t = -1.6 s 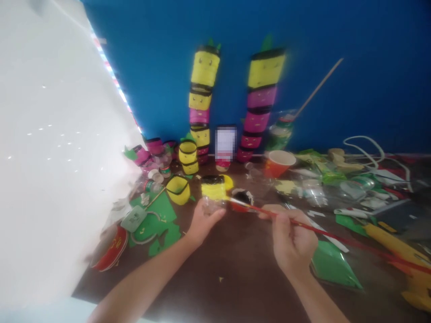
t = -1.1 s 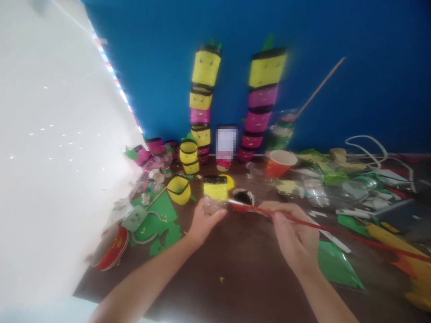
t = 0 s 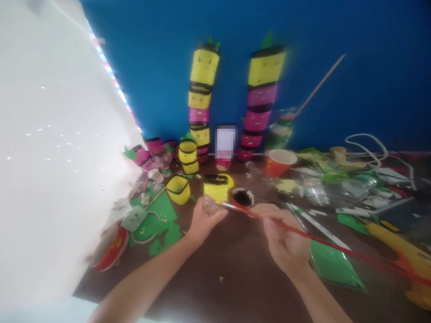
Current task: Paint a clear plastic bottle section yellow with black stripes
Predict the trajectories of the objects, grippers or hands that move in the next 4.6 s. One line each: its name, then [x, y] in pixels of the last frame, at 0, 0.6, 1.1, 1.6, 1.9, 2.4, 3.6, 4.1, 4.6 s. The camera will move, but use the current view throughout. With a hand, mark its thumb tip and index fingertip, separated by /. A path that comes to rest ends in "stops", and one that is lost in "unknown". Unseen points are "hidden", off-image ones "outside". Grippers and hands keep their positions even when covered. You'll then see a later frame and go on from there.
long red paintbrush: [310, 237] [316, 223] [315, 230] [310, 233] [310, 234] [313, 229] [311, 233] [318, 224] [315, 226]
right hand: [269, 216]/[263, 217] [274, 205]/[266, 210] [272, 211]/[263, 216] [269, 212]/[260, 216] [270, 214]/[261, 217] [273, 211]/[264, 216] [273, 213]/[263, 215] [279, 208]/[269, 211] [276, 208]/[266, 210]

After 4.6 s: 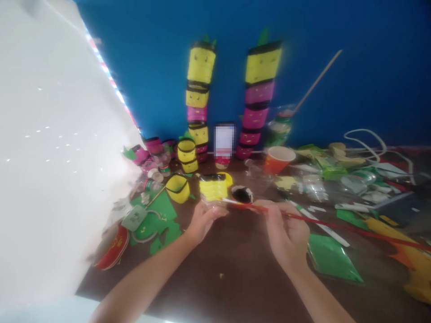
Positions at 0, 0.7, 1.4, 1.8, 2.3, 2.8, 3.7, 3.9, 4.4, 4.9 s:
clear plastic bottle section painted yellow with black rim: [213, 191] [215, 193] [202, 189] [202, 188] [203, 189] [209, 189] stops
long red paintbrush: [312, 221] [326, 211] [308, 192] [267, 162] [275, 162] [310, 216] [303, 226] [299, 228] [304, 234] [299, 240]
left hand: [219, 207]/[221, 202] [212, 209]/[219, 203] [214, 199]/[206, 191] [214, 199]/[206, 192] [214, 199]/[206, 192] [224, 206]/[209, 199] [224, 206]/[209, 198] [225, 206]/[208, 198] stops
right hand: [274, 204]/[264, 206] [299, 197]/[292, 200] [265, 179]/[262, 186] [237, 169]/[242, 182] [242, 167]/[244, 178] [272, 202]/[265, 205] [268, 208]/[256, 210] [261, 210]/[252, 210] [264, 214]/[256, 212] [260, 217]/[252, 216]

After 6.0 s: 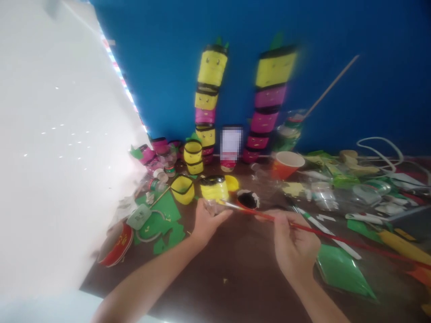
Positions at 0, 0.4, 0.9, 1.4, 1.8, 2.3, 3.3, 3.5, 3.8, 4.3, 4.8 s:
long red paintbrush: [314, 231] [313, 229] [320, 230] [319, 234] [319, 233] [321, 232] [311, 241] [315, 241] [309, 243] [310, 249] [312, 249]
right hand: [276, 211]/[264, 216] [275, 210]/[265, 214] [279, 209]/[269, 212] [280, 213]/[267, 217] [279, 213]/[267, 217] [281, 212]/[271, 214] [269, 219]/[260, 220] [275, 220]/[264, 219] [267, 220]/[259, 219] [270, 224]/[260, 222] [273, 223]/[262, 220]

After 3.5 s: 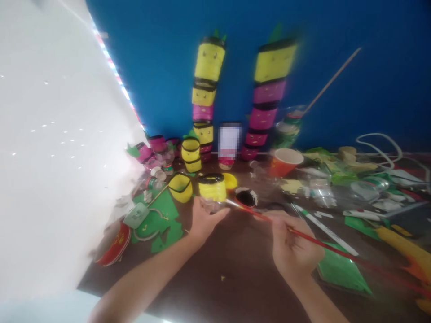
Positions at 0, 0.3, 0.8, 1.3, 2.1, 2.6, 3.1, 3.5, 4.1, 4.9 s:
long red paintbrush: [312, 239] [307, 241] [308, 248] [309, 247] [306, 247] [305, 249] [295, 250] [297, 252] [300, 253] [312, 230]
right hand: [273, 218]/[262, 218] [265, 218]/[257, 217] [268, 222]/[258, 220] [270, 222]/[260, 218] [267, 222]/[258, 221] [267, 224]/[258, 224] [258, 225]/[251, 226] [260, 226]/[253, 226] [262, 228]/[255, 229] [276, 214]/[269, 218]

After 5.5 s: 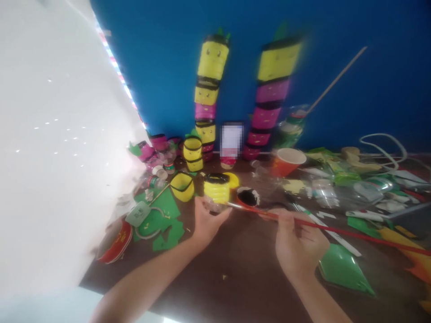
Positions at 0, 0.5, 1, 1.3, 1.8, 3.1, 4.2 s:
long red paintbrush: [319, 226] [311, 240] [309, 240] [312, 239] [321, 228] [298, 254] [302, 254]
right hand: [281, 208]/[271, 212] [273, 220]/[265, 219] [271, 220]/[263, 219] [272, 216]/[264, 216] [280, 207]/[271, 210] [258, 226]/[252, 227] [263, 227]/[254, 226]

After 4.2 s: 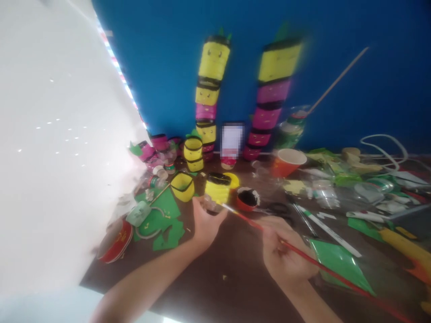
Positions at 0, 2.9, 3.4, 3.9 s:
long red paintbrush: [302, 254] hidden hidden [263, 270]

